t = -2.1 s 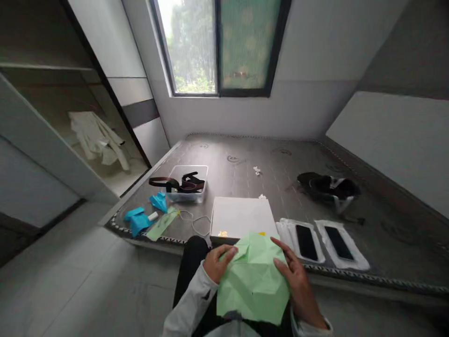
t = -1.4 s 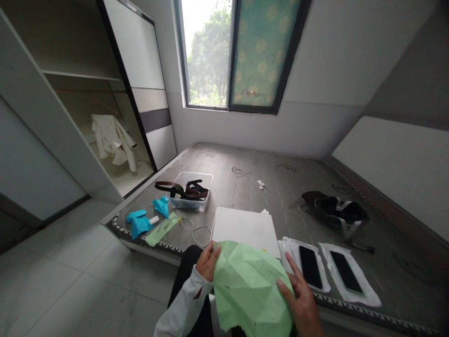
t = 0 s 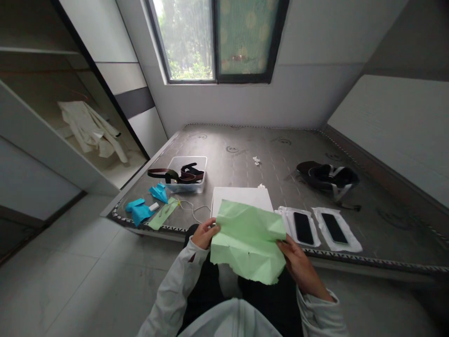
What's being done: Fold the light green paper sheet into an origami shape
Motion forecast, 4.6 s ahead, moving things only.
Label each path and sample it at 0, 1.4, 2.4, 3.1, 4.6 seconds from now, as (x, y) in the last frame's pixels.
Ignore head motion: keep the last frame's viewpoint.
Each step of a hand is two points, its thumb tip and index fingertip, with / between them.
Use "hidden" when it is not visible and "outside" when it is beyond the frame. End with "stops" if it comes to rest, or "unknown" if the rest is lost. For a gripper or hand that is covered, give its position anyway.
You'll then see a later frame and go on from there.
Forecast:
light green paper sheet: (248, 241) (241, 242) (266, 241) (264, 241) (263, 236)
left hand: (224, 226)/(223, 225) (232, 233)/(232, 240) (236, 245)/(237, 244) (235, 252)/(232, 242) (239, 242)/(231, 240)
right hand: (278, 242)/(272, 232) (263, 234)/(260, 229) (260, 246)/(261, 233) (258, 252)/(258, 244) (251, 250)/(245, 241)

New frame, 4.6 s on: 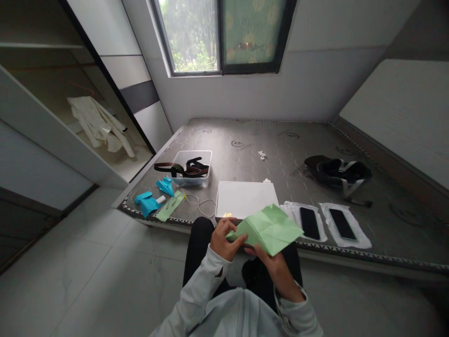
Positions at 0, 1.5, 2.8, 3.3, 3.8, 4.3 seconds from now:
light green paper sheet: (269, 229) (256, 240) (247, 233) (243, 234) (242, 235) (239, 232)
left hand: (244, 234)/(236, 232) (248, 254)/(250, 252) (243, 231)/(246, 231) (244, 229)/(246, 230) (244, 228)/(243, 230) (243, 233)/(243, 234)
right hand: (257, 242)/(251, 233) (261, 238)/(257, 236) (254, 237)/(257, 224) (245, 243)/(248, 225) (245, 244)/(248, 223) (244, 248)/(240, 229)

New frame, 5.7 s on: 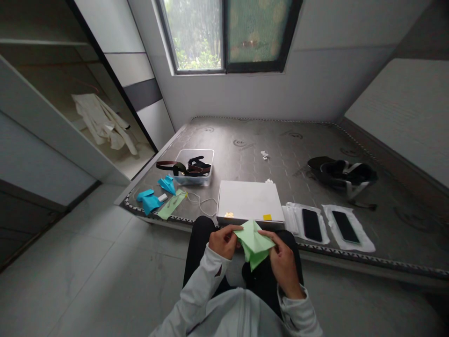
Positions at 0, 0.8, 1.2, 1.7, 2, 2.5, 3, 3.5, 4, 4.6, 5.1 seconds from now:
light green paper sheet: (254, 242) (252, 254) (247, 245) (251, 249) (256, 252) (253, 245) (261, 242) (259, 242) (256, 247) (251, 239) (253, 243)
left hand: (237, 230)/(241, 229) (248, 245)/(248, 243) (242, 235)/(240, 233) (246, 237)/(247, 237) (250, 240)/(252, 245) (246, 233)/(245, 234) (249, 256)/(253, 240) (252, 255)/(253, 242) (247, 238)/(246, 241) (240, 229)/(247, 239) (242, 231)/(242, 232)
right hand: (268, 246)/(259, 234) (259, 249)/(254, 238) (258, 268)/(254, 242) (264, 242)/(262, 246) (262, 237)/(264, 237) (259, 239)/(255, 230) (261, 239)/(259, 233) (257, 247)/(255, 234) (257, 239)/(257, 231) (253, 246)/(248, 229) (266, 243)/(276, 222)

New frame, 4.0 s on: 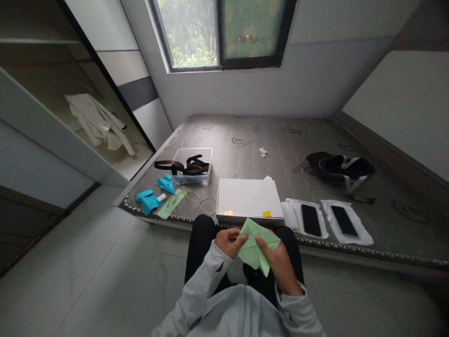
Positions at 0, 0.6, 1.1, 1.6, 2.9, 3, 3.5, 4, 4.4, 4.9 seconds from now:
light green paper sheet: (256, 244) (251, 236) (253, 240) (250, 246) (255, 239) (256, 238) (256, 249) (254, 241) (248, 232) (247, 230)
left hand: (247, 235)/(246, 239) (239, 227)/(247, 236) (242, 229)/(242, 230) (244, 233)/(243, 234) (247, 236)/(244, 241) (248, 234)/(242, 234) (252, 246)/(246, 231) (252, 238)/(250, 238) (250, 233)/(250, 230) (249, 234)/(246, 227)
right hand: (257, 237)/(257, 229) (253, 243)/(248, 226) (266, 240)/(275, 219) (258, 256)/(254, 240) (263, 246)/(258, 233) (259, 248)/(256, 234) (256, 237)/(261, 226) (261, 237)/(264, 223) (249, 245)/(248, 229) (251, 243)/(245, 227)

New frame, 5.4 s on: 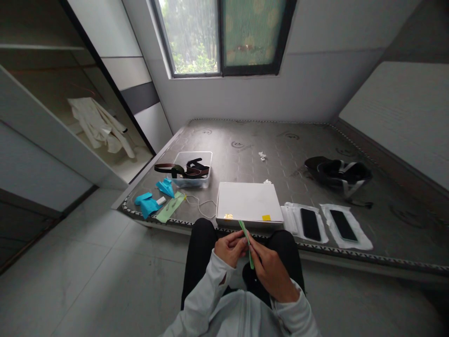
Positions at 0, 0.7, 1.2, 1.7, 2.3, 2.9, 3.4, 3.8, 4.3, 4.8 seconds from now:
light green paper sheet: (248, 242) (248, 237) (246, 242) (250, 248) (250, 250) (253, 248) (251, 247) (251, 247) (251, 247) (255, 249)
left hand: (247, 237)/(245, 231) (250, 239)/(251, 232) (246, 238)/(250, 242) (248, 241)/(253, 241) (243, 243)/(249, 231) (243, 250)/(250, 233) (247, 242)/(250, 231) (244, 239)/(248, 230) (246, 240)/(249, 231) (250, 242)/(252, 236)
right hand: (251, 249)/(243, 230) (252, 243)/(245, 229) (249, 246)/(246, 230) (252, 246)/(248, 231) (260, 249)/(250, 233) (265, 255)/(256, 234) (257, 260)/(252, 238) (257, 259)/(254, 242) (252, 266)/(250, 242) (261, 239)/(257, 238)

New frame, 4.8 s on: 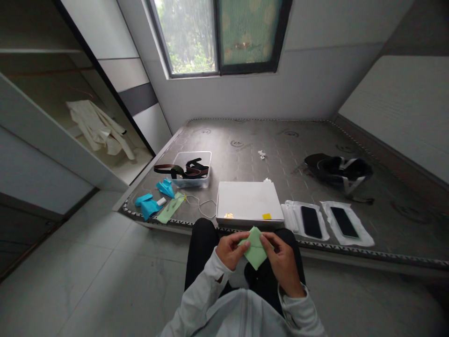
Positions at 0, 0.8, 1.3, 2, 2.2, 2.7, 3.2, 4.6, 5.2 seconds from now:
light green paper sheet: (255, 248) (247, 243) (260, 249) (253, 243) (253, 244) (251, 242) (250, 238) (251, 236) (250, 243)
left hand: (250, 241)/(252, 235) (247, 235)/(241, 224) (243, 249)/(255, 247) (248, 239)/(240, 242) (252, 242)/(244, 235) (252, 241)/(247, 238) (250, 238)/(248, 234) (253, 241)/(249, 231) (242, 240)/(248, 235)
right hand: (260, 238)/(257, 237) (254, 244)/(250, 233) (267, 238)/(264, 224) (254, 252)/(254, 236) (261, 241)/(264, 227) (257, 239)/(259, 227) (256, 242)/(252, 228) (251, 244)/(248, 228) (256, 244)/(249, 234)

